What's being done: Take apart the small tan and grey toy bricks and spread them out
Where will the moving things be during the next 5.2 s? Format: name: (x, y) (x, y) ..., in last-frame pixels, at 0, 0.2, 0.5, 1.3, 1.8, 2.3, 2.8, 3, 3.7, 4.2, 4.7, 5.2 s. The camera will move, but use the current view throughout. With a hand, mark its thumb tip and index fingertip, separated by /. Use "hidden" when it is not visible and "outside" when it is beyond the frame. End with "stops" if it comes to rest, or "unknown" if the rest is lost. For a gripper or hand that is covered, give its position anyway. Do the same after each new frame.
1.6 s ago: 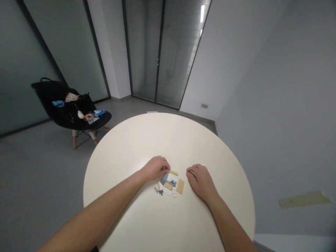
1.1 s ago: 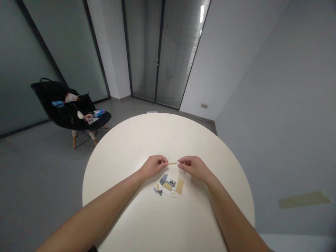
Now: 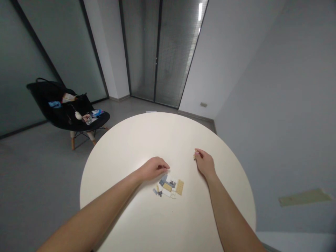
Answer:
narrow tan toy brick: (178, 186) (178, 186) (178, 186) (178, 186) (178, 186) (178, 186) (178, 186) (178, 186) (178, 186) (179, 185) (172, 176) (170, 172)
left hand: (167, 170)/(169, 170) (167, 173)/(170, 174) (168, 174)/(170, 175) (158, 183)/(161, 183) (161, 180)/(163, 182) (156, 187)/(157, 188) (155, 188)/(157, 189) (158, 181)/(160, 183) (160, 177)/(162, 178) (161, 176)/(162, 178) (170, 177)/(167, 181) (170, 174)/(167, 179)
right hand: (197, 152)/(195, 150) (195, 153)/(193, 150) (195, 154)/(194, 152) (196, 153)/(194, 155) (196, 153)/(194, 154) (196, 153)/(194, 155) (196, 153)/(193, 155) (195, 154)/(193, 156) (181, 194)/(180, 179) (179, 192)/(179, 182) (174, 184)/(174, 172) (173, 171)/(171, 166)

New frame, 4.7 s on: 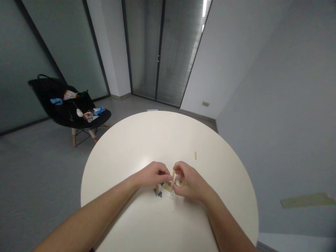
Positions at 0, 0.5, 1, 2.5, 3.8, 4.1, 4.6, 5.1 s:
narrow tan toy brick: (174, 176) (171, 172) (172, 168) (204, 157) (201, 158) (199, 157) stops
left hand: (172, 178)/(168, 181) (171, 175)/(168, 179) (170, 171)/(170, 175) (166, 163)/(168, 166) stops
right hand: (176, 185)/(175, 173) (175, 171)/(172, 166) (175, 167)/(172, 166) (203, 159)/(205, 152) (202, 159)/(201, 156) (201, 157)/(199, 156) (200, 157)/(198, 154) (200, 157)/(198, 151)

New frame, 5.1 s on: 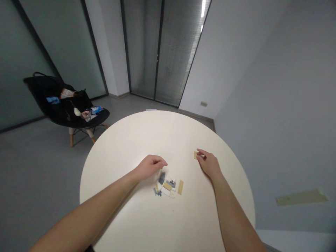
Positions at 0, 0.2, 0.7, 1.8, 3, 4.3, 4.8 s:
grey wedge toy brick: (163, 176) (163, 176) (163, 176) (162, 176) (159, 173) (168, 163) (169, 164)
left hand: (165, 164)/(167, 167) (165, 164)/(167, 166) (165, 164)/(166, 166) (162, 180)/(163, 179) (157, 170)/(163, 172) (168, 166)/(161, 164) (169, 167)/(162, 165)
right hand: (199, 156)/(197, 150) (198, 156)/(197, 150) (199, 156)/(197, 150) (201, 155)/(200, 151) (202, 155)/(201, 150) (170, 166)/(168, 167) (172, 164)/(171, 166)

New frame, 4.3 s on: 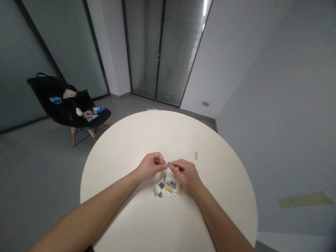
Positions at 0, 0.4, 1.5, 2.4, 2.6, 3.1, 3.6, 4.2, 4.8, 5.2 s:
grey wedge toy brick: (169, 164) (170, 164) (196, 166) (194, 164) stops
small white toy brick: hidden hidden (159, 188) (159, 188) (159, 188) (159, 188) (158, 189) (162, 177) (165, 172) (167, 173)
left hand: (169, 167)/(161, 165) (169, 168)/(163, 166) (166, 165)/(161, 164) (166, 169)/(164, 169) (166, 173)/(168, 174) (155, 187)/(161, 187) (153, 190)/(158, 189) (159, 179)/(156, 175) (165, 176)/(158, 169) (166, 175)/(159, 168)
right hand: (171, 166)/(169, 168) (173, 165)/(171, 167) (198, 162)/(198, 165) (195, 163)/(193, 162) (196, 160)/(194, 160) (197, 160)/(195, 159) (198, 159)/(196, 159) (195, 160)/(194, 159) (169, 173)/(167, 171) (170, 176)/(170, 176)

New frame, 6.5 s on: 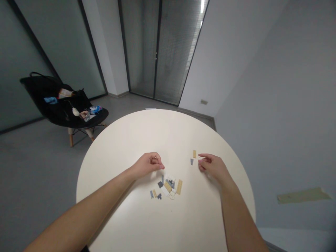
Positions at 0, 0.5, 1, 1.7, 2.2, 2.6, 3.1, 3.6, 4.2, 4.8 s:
small white toy plate: (166, 177) (166, 177) (166, 177) (166, 177) (166, 177) (166, 177) (166, 175) (164, 173) (167, 167) (169, 169)
left hand: (164, 167)/(160, 165) (164, 167)/(160, 166) (164, 167)/(160, 166) (164, 167)/(159, 166) (164, 168)/(160, 166) (164, 170)/(164, 170) (166, 179)/(167, 177) (163, 174)/(165, 174) (169, 167)/(163, 166) (169, 173)/(167, 174)
right hand: (198, 160)/(198, 156) (199, 165)/(197, 163) (197, 164)/(198, 162) (197, 162)/(196, 163) (196, 162)/(196, 163) (196, 161)/(196, 162) (195, 159)/(195, 162) (183, 165)/(183, 168) (171, 169)/(170, 171) (171, 168)/(170, 170)

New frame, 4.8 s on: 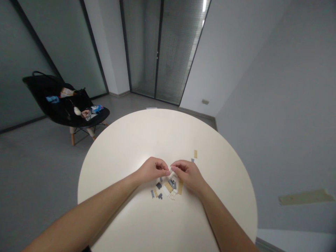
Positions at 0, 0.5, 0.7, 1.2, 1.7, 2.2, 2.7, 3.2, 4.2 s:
small white toy plate: (171, 169) (193, 167) (194, 173) (194, 173) (194, 173) (194, 173) (194, 173) hidden hidden
long white toy plate: (165, 190) (165, 190) (165, 190) (165, 190) (165, 190) (166, 189) (166, 187) (169, 170) (171, 170)
left hand: (170, 173)/(168, 174) (167, 168)/(165, 170) (166, 167)/(164, 169) (166, 167)/(164, 169) (167, 187)/(167, 186) (165, 194)/(169, 190) (168, 191)/(168, 190) (168, 170)/(167, 171) (169, 171)/(169, 171)
right hand: (172, 168)/(171, 170) (194, 162)/(192, 163) (195, 168)/(194, 171) (197, 168)/(195, 172) (195, 168)/(195, 171) (196, 162)/(196, 165) (196, 161)/(196, 164) (180, 168)/(180, 168) (173, 170)/(171, 171)

